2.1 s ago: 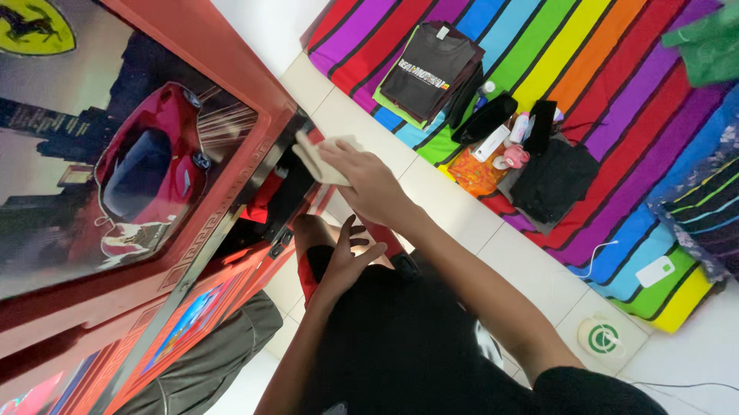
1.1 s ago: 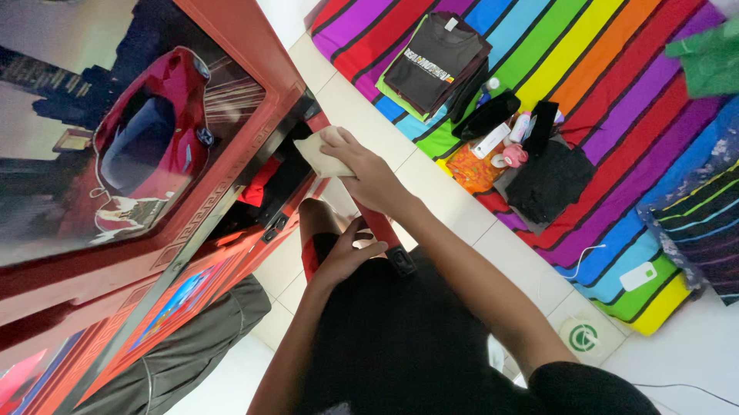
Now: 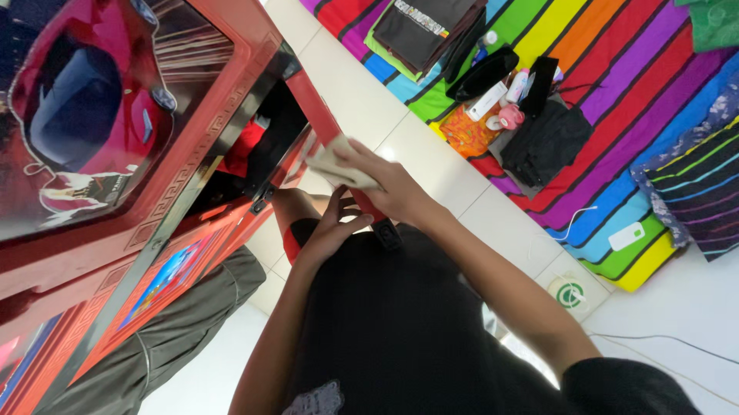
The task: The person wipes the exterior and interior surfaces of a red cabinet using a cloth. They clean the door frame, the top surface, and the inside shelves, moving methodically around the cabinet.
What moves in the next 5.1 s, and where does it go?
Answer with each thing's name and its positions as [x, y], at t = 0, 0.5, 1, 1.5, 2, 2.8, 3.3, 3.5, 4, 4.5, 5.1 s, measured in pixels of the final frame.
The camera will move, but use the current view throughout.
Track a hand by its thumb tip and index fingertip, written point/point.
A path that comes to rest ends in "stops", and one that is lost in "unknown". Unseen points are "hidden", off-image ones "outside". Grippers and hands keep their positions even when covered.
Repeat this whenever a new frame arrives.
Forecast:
folded beige cloth: [341, 165] [346, 118] [371, 209] [320, 146] [385, 211] [384, 205] [315, 126] [361, 180] [310, 126] [370, 200] [299, 121]
left hand: [368, 218]/[350, 184] [369, 219]/[346, 184] [368, 222]/[349, 185] [377, 220]/[355, 193] [380, 222]/[362, 186] [378, 218]/[357, 186] [380, 212]/[364, 187] [378, 211]/[366, 193] [378, 213]/[357, 188] [377, 217]/[361, 194] [355, 202]/[350, 194]
right hand: [364, 187]/[342, 151] [357, 134]/[348, 121] [385, 221]/[364, 196] [341, 173]/[316, 145] [407, 224]/[389, 197] [405, 216]/[380, 188] [344, 152]/[313, 128] [384, 204]/[353, 174] [326, 129]/[300, 103] [389, 218]/[367, 190] [330, 144]/[298, 118]

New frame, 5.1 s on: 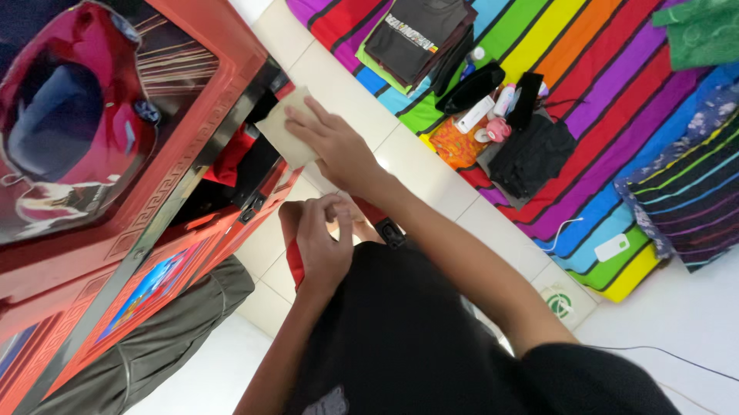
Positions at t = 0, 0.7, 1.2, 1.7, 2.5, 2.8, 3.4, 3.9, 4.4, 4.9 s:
folded beige cloth: [290, 129] [289, 53] [334, 55] [384, 68] [397, 87] [396, 82] [331, 52] [278, 34] [271, 124] [348, 156]
left hand: [347, 209]/[342, 202] [422, 188]/[406, 182] [416, 173]/[398, 142] [431, 156]/[417, 136] [444, 207]/[446, 190] [442, 165]/[433, 148] [417, 143]/[398, 130] [352, 144]/[334, 128] [263, 159]/[269, 164] [262, 160]/[274, 164]
right hand: [321, 152]/[289, 126] [298, 70]/[299, 45] [343, 72]/[347, 60] [390, 82]/[390, 79] [398, 100]/[401, 94] [400, 96]/[400, 90] [345, 57]/[345, 58] [285, 38]/[287, 34] [290, 160]/[267, 126] [356, 177]/[348, 152]

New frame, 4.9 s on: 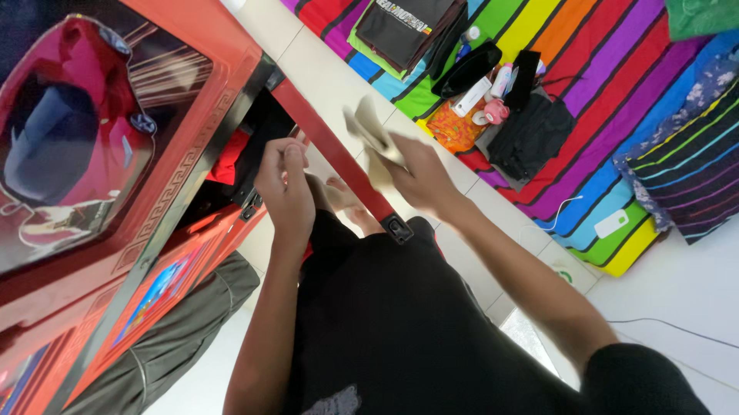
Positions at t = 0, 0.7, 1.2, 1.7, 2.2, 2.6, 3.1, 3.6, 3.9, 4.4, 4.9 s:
folded beige cloth: [375, 138] [374, 242] [411, 212] [399, 238] [411, 204] [371, 190] [411, 225] [337, 143] [315, 173] [382, 208] [387, 270]
red cabinet door with blue picture panel: [338, 159] [336, 191] [330, 195] [335, 173] [346, 167] [349, 157] [344, 162] [313, 166] [313, 166] [320, 182] [326, 193]
left hand: [291, 146]/[303, 150] [351, 158]/[350, 153] [351, 162]/[349, 161] [398, 201]/[394, 201] [395, 194]/[395, 194] [390, 181]/[398, 178] [390, 180]/[402, 158] [322, 164]/[314, 137] [287, 147]/[277, 123] [314, 144]/[321, 134] [329, 142]/[326, 149]
right hand: [383, 161]/[375, 134] [393, 258]/[376, 226] [406, 227]/[403, 227] [398, 246]/[391, 245] [401, 199]/[403, 192] [373, 198]/[371, 206] [418, 235]/[409, 223] [345, 177]/[339, 136] [325, 209]/[304, 172] [387, 238]/[385, 203] [409, 301]/[392, 255]

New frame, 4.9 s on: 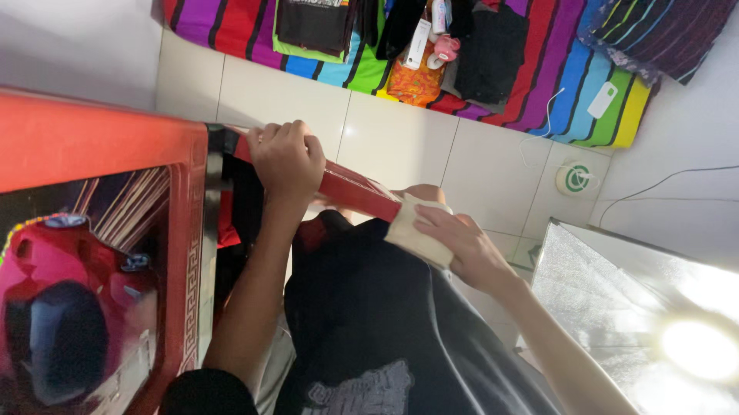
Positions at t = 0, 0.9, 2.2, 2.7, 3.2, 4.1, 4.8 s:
folded beige cloth: [418, 231] [430, 189] [394, 166] [384, 163] [385, 167] [353, 148] [342, 118]
red cabinet door with blue picture panel: [327, 181] [330, 161] [332, 146] [338, 140] [330, 143] [348, 144] [342, 138]
left hand: [305, 131]/[306, 138] [418, 180]/[410, 177] [402, 162]/[398, 164] [397, 164]/[399, 160] [386, 158]/[387, 154] [367, 152]/[372, 151] [357, 147]/[361, 144]
right hand: [451, 251]/[416, 215] [423, 193]/[414, 193] [399, 168]/[398, 171] [385, 167]/[392, 166] [395, 173]/[397, 161] [354, 158]/[354, 156] [334, 121]/[339, 134]

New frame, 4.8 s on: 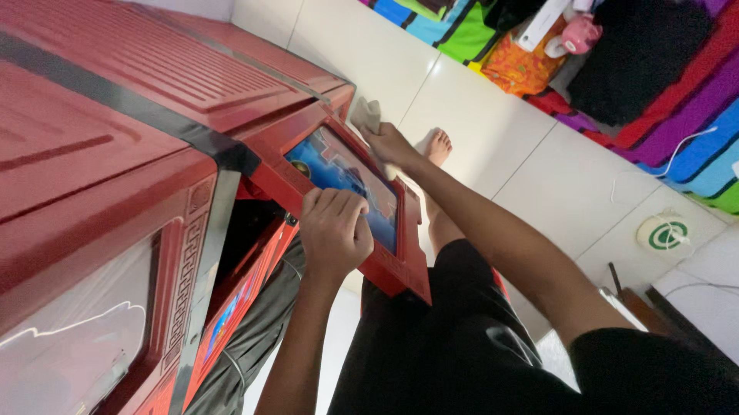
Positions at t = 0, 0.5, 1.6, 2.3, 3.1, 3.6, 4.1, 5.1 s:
folded beige cloth: [372, 124] [322, 157] [290, 179] [366, 268] [347, 257] [354, 233] [369, 284] [350, 262]
red cabinet door with blue picture panel: [341, 196] [325, 215] [291, 185] [321, 200] [317, 194] [316, 196] [307, 192] [302, 191]
left hand: [356, 211]/[360, 210] [340, 201]/[340, 210] [285, 221]/[301, 209] [322, 216]/[339, 207] [283, 217]/[344, 203] [277, 220]/[342, 204] [273, 219]/[344, 199] [265, 221]/[334, 198]
right hand: [361, 128]/[366, 141] [331, 169]/[323, 161] [311, 206]/[296, 177] [395, 286]/[356, 263] [372, 274]/[340, 254] [370, 251]/[357, 221] [408, 306]/[365, 286] [363, 269]/[349, 251]

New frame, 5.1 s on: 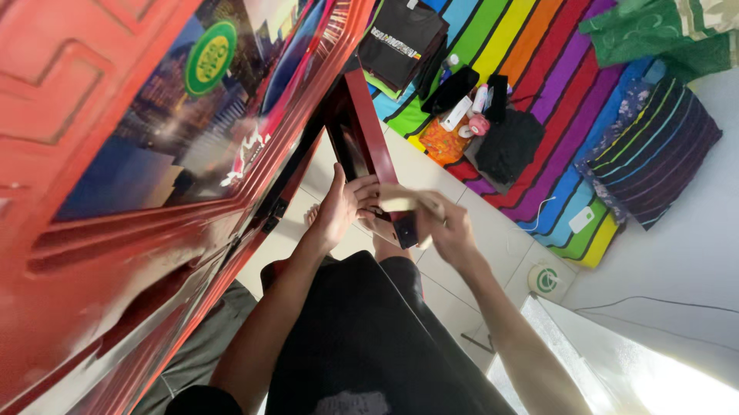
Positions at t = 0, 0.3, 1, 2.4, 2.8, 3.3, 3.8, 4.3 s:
folded beige cloth: [410, 202] [394, 66] [409, 113] [366, 126] [438, 236] [428, 230] [405, 220] [391, 199]
red cabinet door with blue picture panel: [368, 156] [377, 156] [363, 150] [381, 157] [365, 165] [374, 156] [397, 132] [434, 107]
left hand: [335, 165]/[381, 177] [344, 167]/[388, 177] [390, 196]/[400, 191] [380, 225]/[394, 210] [377, 220]/[393, 207] [387, 191]/[395, 185] [429, 182]/[430, 177] [447, 157]/[450, 158]
right hand: [421, 207]/[412, 193] [391, 90]/[379, 62] [418, 133]/[415, 110] [389, 155]/[362, 131] [459, 258]/[438, 234] [437, 228]/[430, 225] [404, 220]/[410, 215] [395, 203]/[391, 203]

